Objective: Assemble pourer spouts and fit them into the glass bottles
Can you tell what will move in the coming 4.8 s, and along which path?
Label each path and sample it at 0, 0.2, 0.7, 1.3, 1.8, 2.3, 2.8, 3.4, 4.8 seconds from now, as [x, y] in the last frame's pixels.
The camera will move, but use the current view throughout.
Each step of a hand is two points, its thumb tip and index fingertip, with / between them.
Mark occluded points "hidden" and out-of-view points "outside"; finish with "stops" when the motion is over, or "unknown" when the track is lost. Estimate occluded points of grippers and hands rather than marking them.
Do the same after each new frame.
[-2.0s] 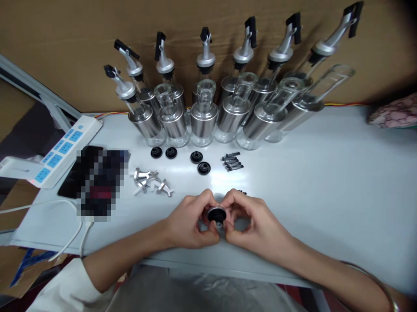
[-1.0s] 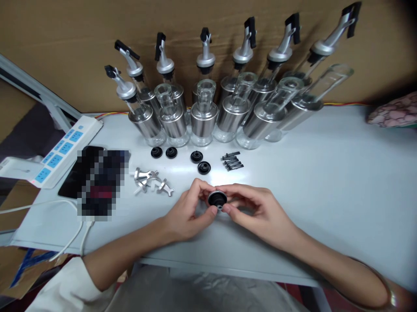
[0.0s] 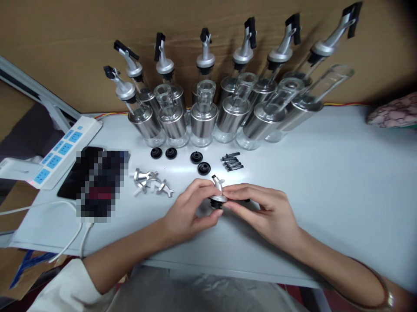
silver pourer spout with black stopper: [218, 197] [216, 198] [206, 195] [217, 192] [214, 194] [219, 196] [221, 199] [220, 198] [217, 195]
black plastic spout lever: [235, 167] [235, 167] [234, 168] [230, 175] [229, 176] [228, 175] [225, 181] [223, 182] [218, 179]
left hand: [219, 210]/[225, 196] [217, 209]/[224, 198] [207, 200]/[214, 193] [218, 205]/[225, 192] [218, 205]/[225, 193] [223, 212]/[227, 195] [224, 214]/[228, 199] [223, 215]/[228, 199] [222, 212]/[225, 194]
right hand: [224, 203]/[223, 203] [226, 203]/[220, 203] [243, 172]/[238, 173] [237, 179]/[230, 176] [239, 175]/[236, 175] [239, 179]/[238, 184] [235, 186]/[237, 192] [233, 189]/[235, 194] [226, 198]/[223, 201]

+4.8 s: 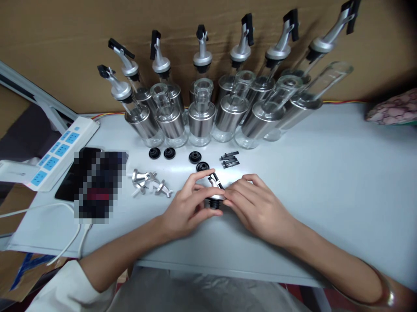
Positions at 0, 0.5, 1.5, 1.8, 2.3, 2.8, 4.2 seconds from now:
silver pourer spout with black stopper: [216, 196] [215, 197] [221, 198] [225, 204] [223, 207] [219, 195] [222, 191]
black plastic spout lever: [216, 179] [215, 180] [217, 184] [216, 188] [213, 193] [204, 186] [207, 185]
left hand: [221, 213]/[225, 195] [220, 212]/[220, 188] [206, 196]/[207, 182] [208, 194]/[209, 186] [209, 197]/[208, 200] [202, 192]/[198, 200] [208, 197]/[207, 189]
right hand: [225, 199]/[223, 202] [220, 207]/[221, 200] [232, 198]/[225, 202] [236, 198]/[227, 202] [239, 204]/[227, 201] [233, 202]/[227, 197] [241, 189]/[239, 198]

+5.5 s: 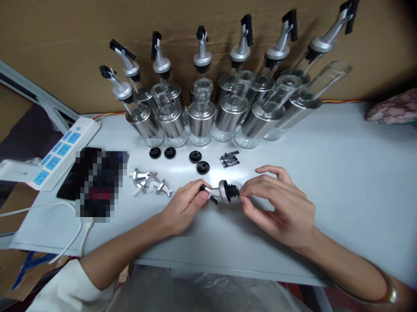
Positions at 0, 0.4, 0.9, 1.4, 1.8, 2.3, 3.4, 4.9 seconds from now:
silver pourer spout with black stopper: [223, 191] [220, 190] [220, 191] [223, 192] [224, 196] [232, 202] stops
left hand: [208, 190]/[208, 198] [203, 189]/[207, 192] [202, 190]/[207, 193] [206, 192]/[209, 196] [209, 192]/[203, 207] [219, 207]/[212, 186] [224, 218]/[226, 190] [222, 210]/[217, 188]
right hand: [242, 190]/[243, 199] [240, 190]/[243, 196] [232, 193]/[235, 198] [239, 196]/[238, 199] [225, 198]/[220, 188] [222, 211]/[230, 200] [224, 207]/[224, 208] [222, 209]/[217, 203]

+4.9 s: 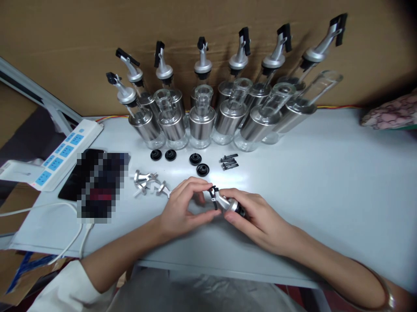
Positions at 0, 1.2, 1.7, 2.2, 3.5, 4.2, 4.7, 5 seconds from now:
silver pourer spout with black stopper: [230, 205] [233, 212] [227, 207] [241, 209] hidden [259, 147] [267, 148] [258, 142]
black plastic spout lever: [213, 198] [216, 202] [223, 208] [230, 205] hidden [287, 114] hidden [289, 110]
glass bottle with steel sleeve: [173, 124] [173, 124] [173, 124] [169, 127] [205, 185] [216, 203] [215, 201] [212, 197]
left hand: [222, 211]/[216, 189] [218, 214]/[224, 193] [217, 213]/[222, 212] [172, 111]/[148, 72] [242, 165]/[225, 128] [265, 192]/[238, 118] [261, 186]/[236, 116] [258, 186]/[235, 118]
right hand: [221, 210]/[216, 205] [220, 214]/[228, 219] [222, 207]/[210, 207] [230, 205]/[216, 202] unknown

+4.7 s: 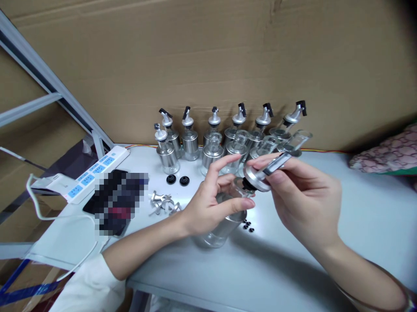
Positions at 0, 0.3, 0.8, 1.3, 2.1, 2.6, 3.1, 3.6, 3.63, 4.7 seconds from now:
silver pourer spout with black stopper: [257, 178] [253, 174] [237, 165] [235, 164] [238, 175] [236, 169] [178, 128] [186, 138] stops
black plastic spout lever: [276, 164] [266, 159] [243, 146] [236, 144] [242, 156] [240, 149] [173, 116] [185, 130] stops
glass bottle with steel sleeve: [226, 220] [223, 217] [221, 214] [221, 217] [221, 229] [218, 218] [188, 156] stops
left hand: [258, 203]/[240, 157] [257, 204]/[240, 158] [245, 186]/[229, 158] [244, 186]/[223, 165] [249, 189]/[226, 174] [247, 186]/[221, 169] [191, 139]/[173, 132] [193, 146]/[179, 138] [193, 146]/[179, 138] [180, 154]/[175, 148]
right hand: [270, 170]/[260, 167] [263, 165]/[253, 168] [238, 192]/[234, 158] [237, 188]/[241, 159] [238, 194]/[244, 176] [245, 184]/[244, 168] [264, 171]/[258, 158] [251, 177]/[244, 163] [251, 177]/[244, 162] [186, 231]/[176, 221]

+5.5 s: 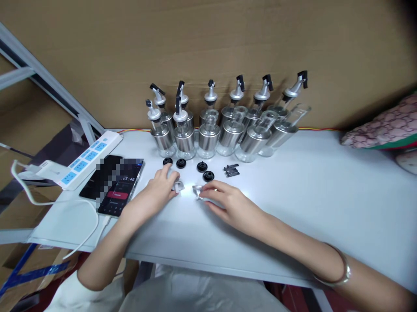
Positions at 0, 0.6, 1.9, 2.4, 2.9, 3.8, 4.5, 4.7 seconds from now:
silver pourer spout body: [197, 192] [211, 194] [221, 187] [223, 190] [222, 188] [225, 192] stops
left hand: [174, 190]/[177, 181] [206, 201]/[213, 194] [225, 202]/[226, 191] [228, 205]/[227, 194] [225, 204]/[227, 191] [227, 208]/[232, 199] [223, 206]/[232, 201] [225, 209]/[234, 202]
right hand: [207, 201]/[197, 200] [218, 194]/[212, 198] [238, 192]/[236, 191] [236, 185]/[237, 186] [248, 185]/[251, 186] [237, 187]/[234, 183] [237, 192]/[236, 193] [239, 192]/[234, 193]

